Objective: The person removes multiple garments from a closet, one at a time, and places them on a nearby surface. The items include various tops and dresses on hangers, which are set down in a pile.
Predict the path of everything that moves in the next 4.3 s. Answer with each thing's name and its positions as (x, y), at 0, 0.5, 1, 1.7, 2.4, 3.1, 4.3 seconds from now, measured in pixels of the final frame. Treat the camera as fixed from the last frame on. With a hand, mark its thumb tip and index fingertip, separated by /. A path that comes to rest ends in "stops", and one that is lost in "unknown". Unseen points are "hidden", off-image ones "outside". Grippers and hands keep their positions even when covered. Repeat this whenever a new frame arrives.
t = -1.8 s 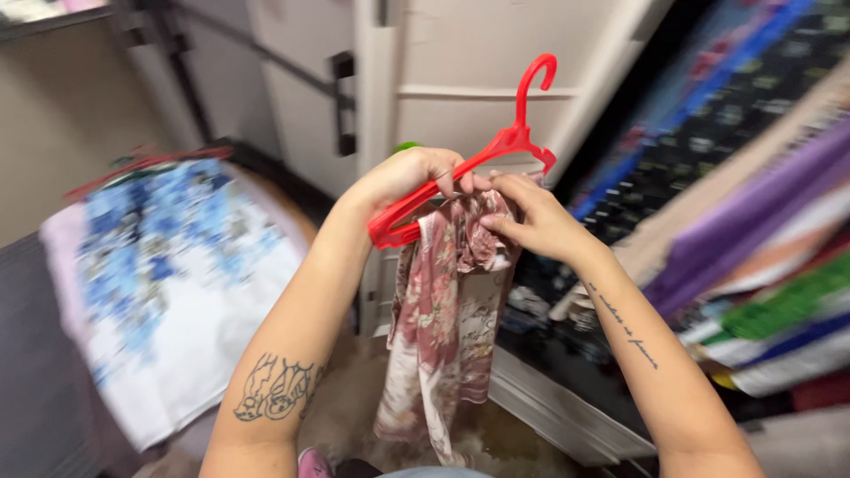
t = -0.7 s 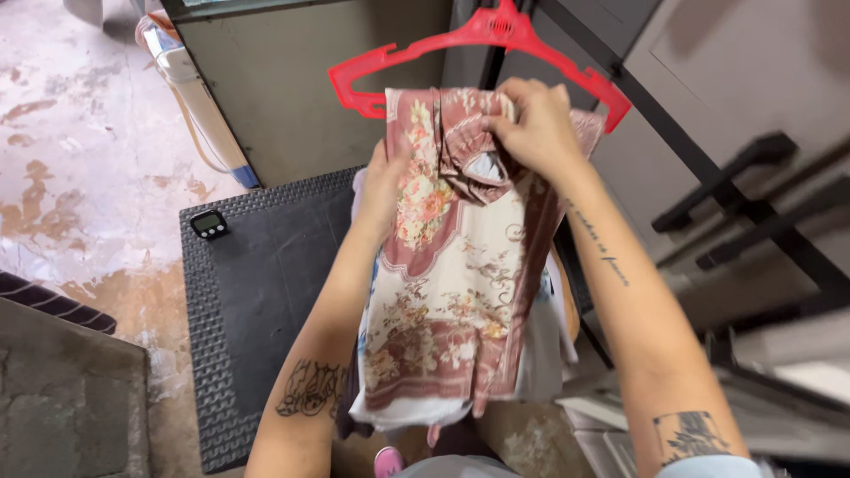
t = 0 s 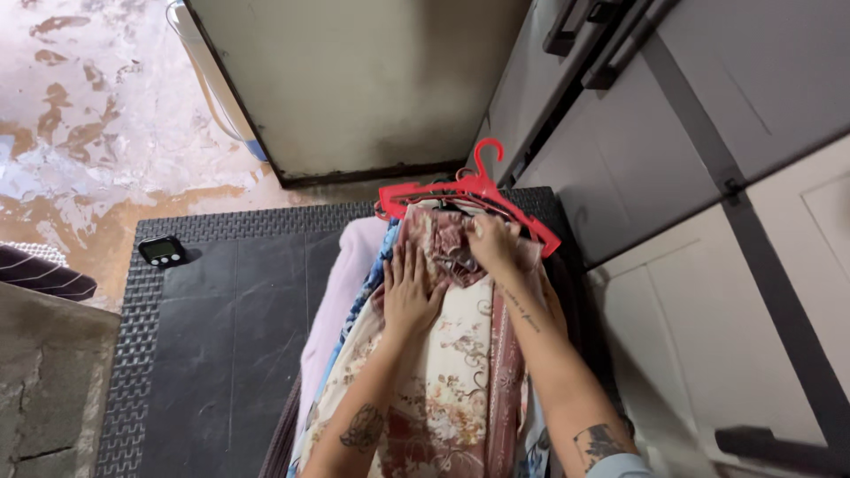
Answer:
pink and cream floral garment on red hanger: (441, 339) (453, 328) (426, 366) stops
left hand: (446, 282)/(416, 245) (445, 284)/(418, 255) (439, 303)/(418, 267) (530, 453)/(527, 437) outside unknown
right hand: (469, 232)/(474, 221) (465, 249)/(466, 226) (442, 310)/(464, 278) outside unknown

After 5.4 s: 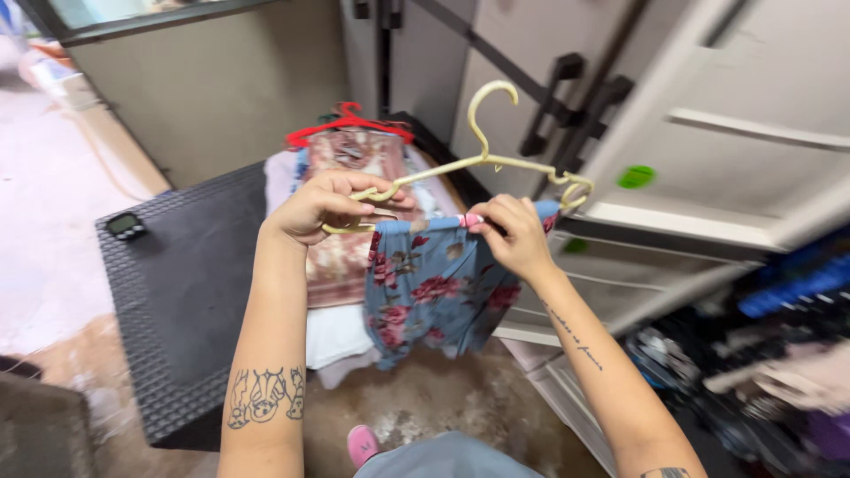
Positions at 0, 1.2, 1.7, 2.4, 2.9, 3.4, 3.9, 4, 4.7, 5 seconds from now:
blue rose-print garment on yellow hanger: (438, 272) (359, 195) (366, 218) (366, 225) stops
blue peacock-print garment on black hanger: (797, 272) (797, 272) (797, 272) (797, 272) (797, 272) (797, 272) (797, 272) (797, 272) (797, 272) outside
left hand: (368, 210)/(397, 192) (307, 131)/(273, 112) (336, 171)/(311, 162) (338, 192)/(320, 184) (423, 207)/(410, 198) (710, 337)/(706, 334) outside outside outside outside
right hand: (474, 227)/(474, 217) (328, 113)/(328, 112) (339, 153)/(340, 148) (363, 184)/(373, 155) (441, 230)/(468, 205) (710, 357)/(768, 337) outside outside outside outside

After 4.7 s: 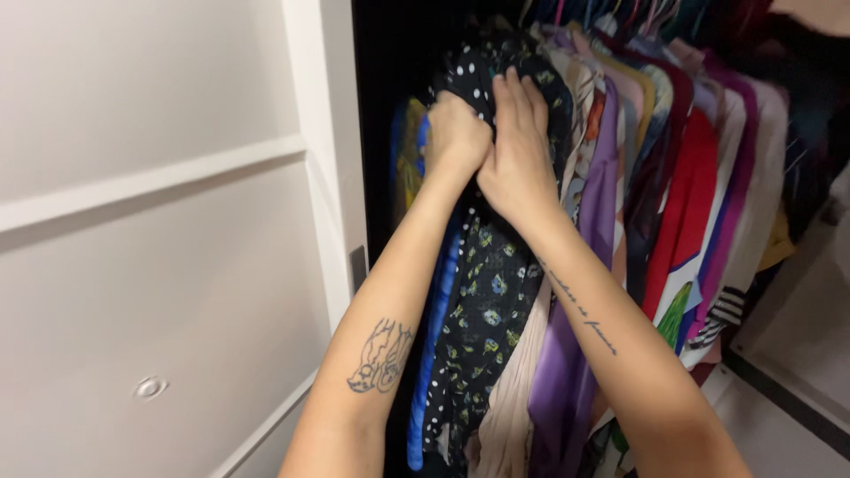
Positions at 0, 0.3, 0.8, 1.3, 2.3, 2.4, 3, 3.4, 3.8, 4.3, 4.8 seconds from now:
blue peacock-print garment on black hanger: (432, 272) (421, 246) (433, 395) outside hidden hidden outside outside outside outside outside
left hand: (479, 108)/(469, 107) (454, 92)/(454, 90) (434, 192)/(439, 186) outside unknown
right hand: (489, 136)/(504, 79) (467, 152)/(502, 86) (489, 213)/(469, 174) (415, 390)/(398, 368) outside outside outside outside outside outside outside

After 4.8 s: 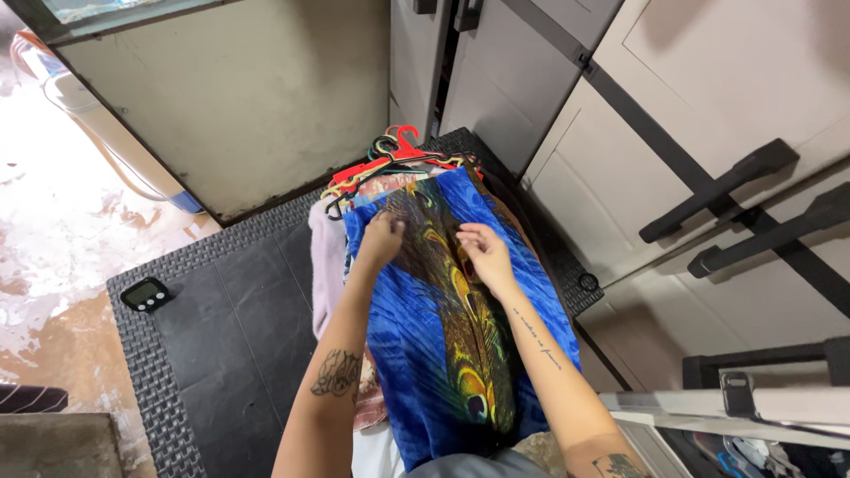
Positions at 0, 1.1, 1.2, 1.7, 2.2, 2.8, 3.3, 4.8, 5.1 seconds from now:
black polka-dot dress on teal hanger: outside outside outside outside outside outside outside (495, 326) (460, 257)
left hand: (399, 222)/(393, 214) outside outside outside unknown
right hand: (464, 242)/(462, 228) outside outside outside unknown

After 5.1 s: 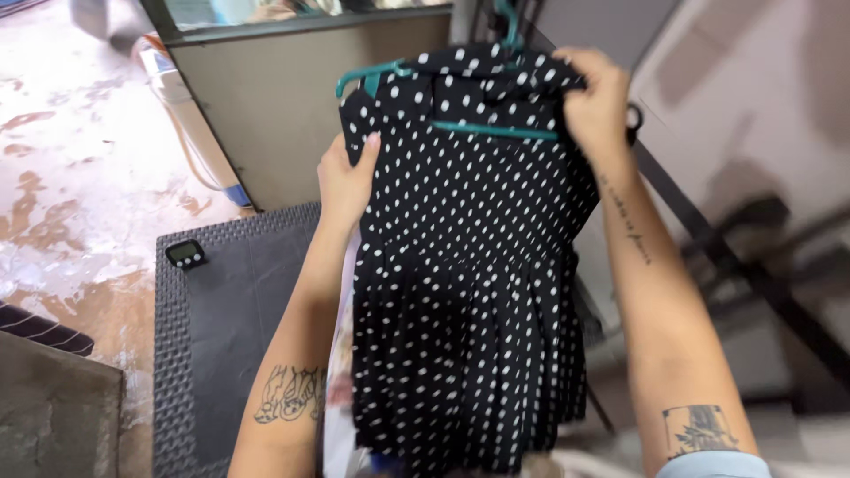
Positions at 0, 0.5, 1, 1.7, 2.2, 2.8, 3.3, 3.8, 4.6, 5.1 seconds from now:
black polka-dot dress on teal hanger: (467, 259) (449, 267) (447, 275) (468, 284) stops
left hand: (373, 140)/(367, 138) (406, 216)/(382, 193) (415, 229)/(394, 210) (497, 244)/(492, 220) outside outside unknown
right hand: (579, 89)/(557, 54) (473, 169)/(464, 158) (464, 192)/(459, 168) (549, 266)/(567, 246) outside outside unknown

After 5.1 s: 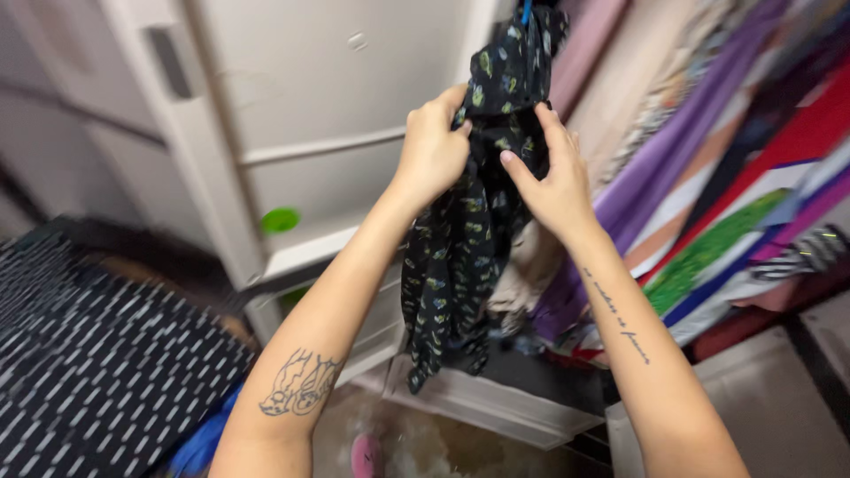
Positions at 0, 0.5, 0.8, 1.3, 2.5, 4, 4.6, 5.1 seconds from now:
black floral blouse on blue hanger: (471, 212) (296, 334) (157, 393) (15, 387) (56, 343) outside outside hidden
left hand: (466, 124)/(478, 83) (188, 287)/(203, 251) outside outside outside (286, 271)/(301, 270) (569, 154)/(572, 141) outside
right hand: (511, 154)/(542, 106) (330, 224)/(342, 182) (173, 296)/(173, 276) outside (25, 257)/(20, 253) (328, 306)/(340, 282) (591, 211)/(604, 177) outside

